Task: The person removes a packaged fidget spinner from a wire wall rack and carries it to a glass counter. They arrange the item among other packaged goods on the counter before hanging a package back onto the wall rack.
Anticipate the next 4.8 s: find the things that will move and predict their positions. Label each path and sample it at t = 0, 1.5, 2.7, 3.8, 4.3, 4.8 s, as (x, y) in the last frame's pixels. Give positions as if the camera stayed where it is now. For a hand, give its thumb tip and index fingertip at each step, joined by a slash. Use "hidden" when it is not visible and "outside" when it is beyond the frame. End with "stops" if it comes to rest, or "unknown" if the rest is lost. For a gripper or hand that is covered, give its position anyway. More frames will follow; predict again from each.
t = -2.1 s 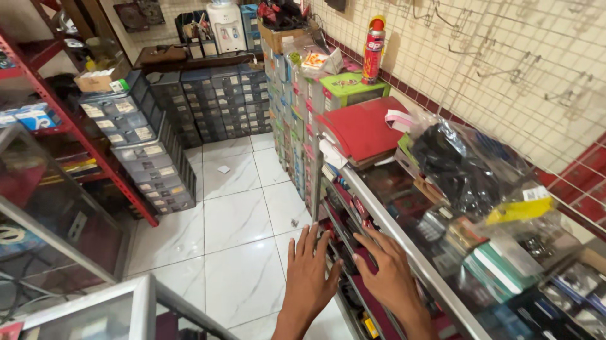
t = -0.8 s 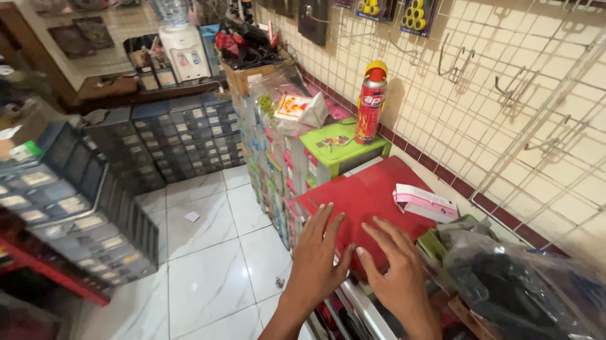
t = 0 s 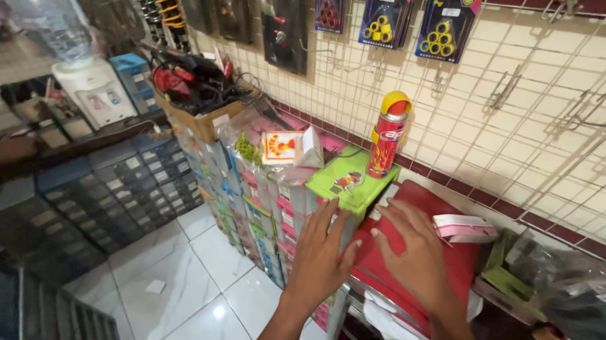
blister pack of yellow rings: (444, 30) (444, 30) (454, 34) (452, 31) (436, 50) (377, 120)
left hand: (356, 245)/(346, 210) outside outside outside (455, 5)/(452, 2) (374, 119)/(376, 123)
right hand: (375, 233)/(379, 206) (469, 56)/(481, 25) (471, 29)/(472, 18) (478, 18)/(487, 8) (459, 42)/(467, 30) (395, 109)/(393, 105)

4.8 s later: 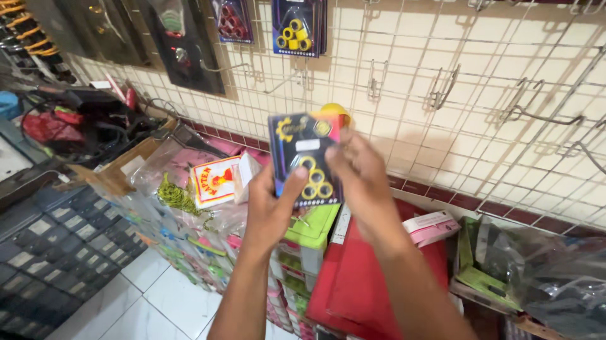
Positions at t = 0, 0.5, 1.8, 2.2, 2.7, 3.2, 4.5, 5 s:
blister pack of yellow rings: (308, 161) (269, 254) outside hidden hidden hidden hidden hidden
left hand: (302, 169)/(307, 167) (264, 266)/(270, 258) outside unknown
right hand: (327, 150)/(323, 143) (283, 266)/(287, 237) outside unknown

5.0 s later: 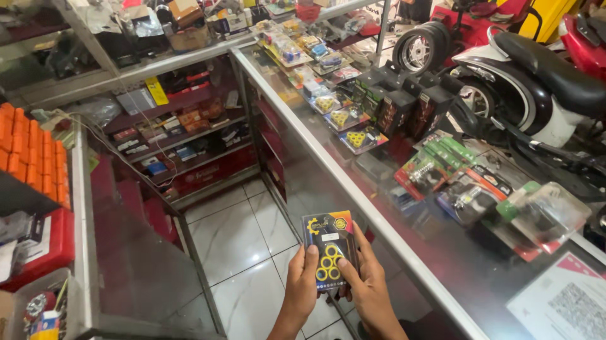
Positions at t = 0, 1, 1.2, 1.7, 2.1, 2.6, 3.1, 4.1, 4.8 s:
blister pack of yellow rings: (330, 250) (325, 181) (315, 169) (285, 147) (283, 125) (324, 114) (353, 122) (358, 142) (358, 143)
left hand: (313, 245)/(328, 245) (301, 175)/(302, 156) (288, 161)/(293, 143) (256, 135)/(263, 120) (257, 112)/(265, 99) (299, 93)/(308, 81) (325, 99)/(337, 89) (322, 120)/(336, 107) (321, 120)/(336, 108)
right hand: (339, 260)/(354, 223) (326, 179)/(343, 162) (311, 167)/(330, 151) (273, 138)/(295, 126) (273, 112)/(293, 101) (315, 106)/(339, 99) (341, 114)/(367, 111) (347, 132)/(367, 135) (328, 122)/(351, 115)

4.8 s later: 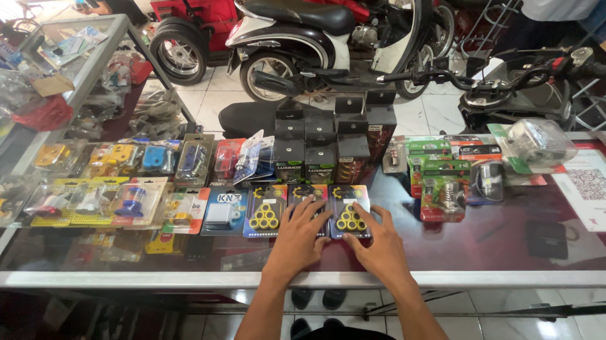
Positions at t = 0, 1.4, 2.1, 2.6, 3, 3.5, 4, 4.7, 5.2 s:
left hand: (329, 242)/(330, 212) (356, 249)/(357, 221) outside outside outside outside outside outside outside
right hand: (345, 237)/(356, 204) (375, 256)/(385, 224) outside outside outside outside outside outside outside

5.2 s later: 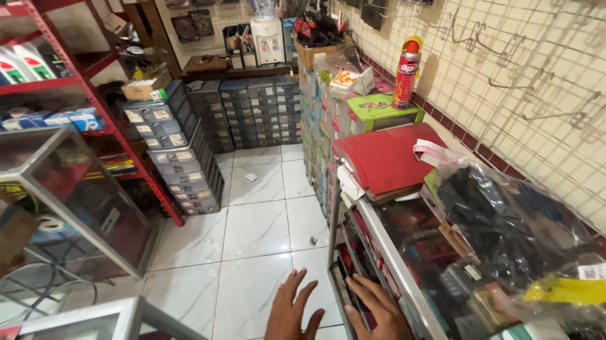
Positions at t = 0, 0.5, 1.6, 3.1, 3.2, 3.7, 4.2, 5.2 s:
left hand: (320, 310)/(314, 282) (315, 258)/(313, 233) (317, 133)/(318, 114) outside outside outside outside outside
right hand: (350, 308)/(349, 277) (329, 246)/(331, 225) (327, 118)/(331, 100) (389, 10)/outside (394, 6)/outside outside outside outside

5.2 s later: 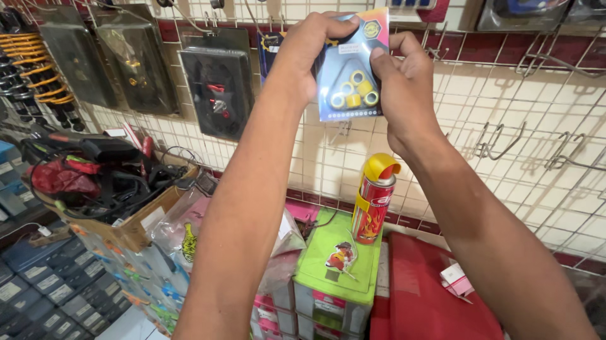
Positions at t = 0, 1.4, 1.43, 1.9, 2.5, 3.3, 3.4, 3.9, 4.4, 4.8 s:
blister pack of yellow rings: (352, 66) (282, 247) (280, 252) outside outside outside outside hidden hidden hidden
left hand: (350, 22)/(357, 20) (260, 257)/(276, 256) (258, 263)/(273, 260) outside outside unknown
right hand: (375, 49)/(374, 48) (307, 258)/(295, 247) (304, 263)/(292, 254) outside outside outside outside unknown

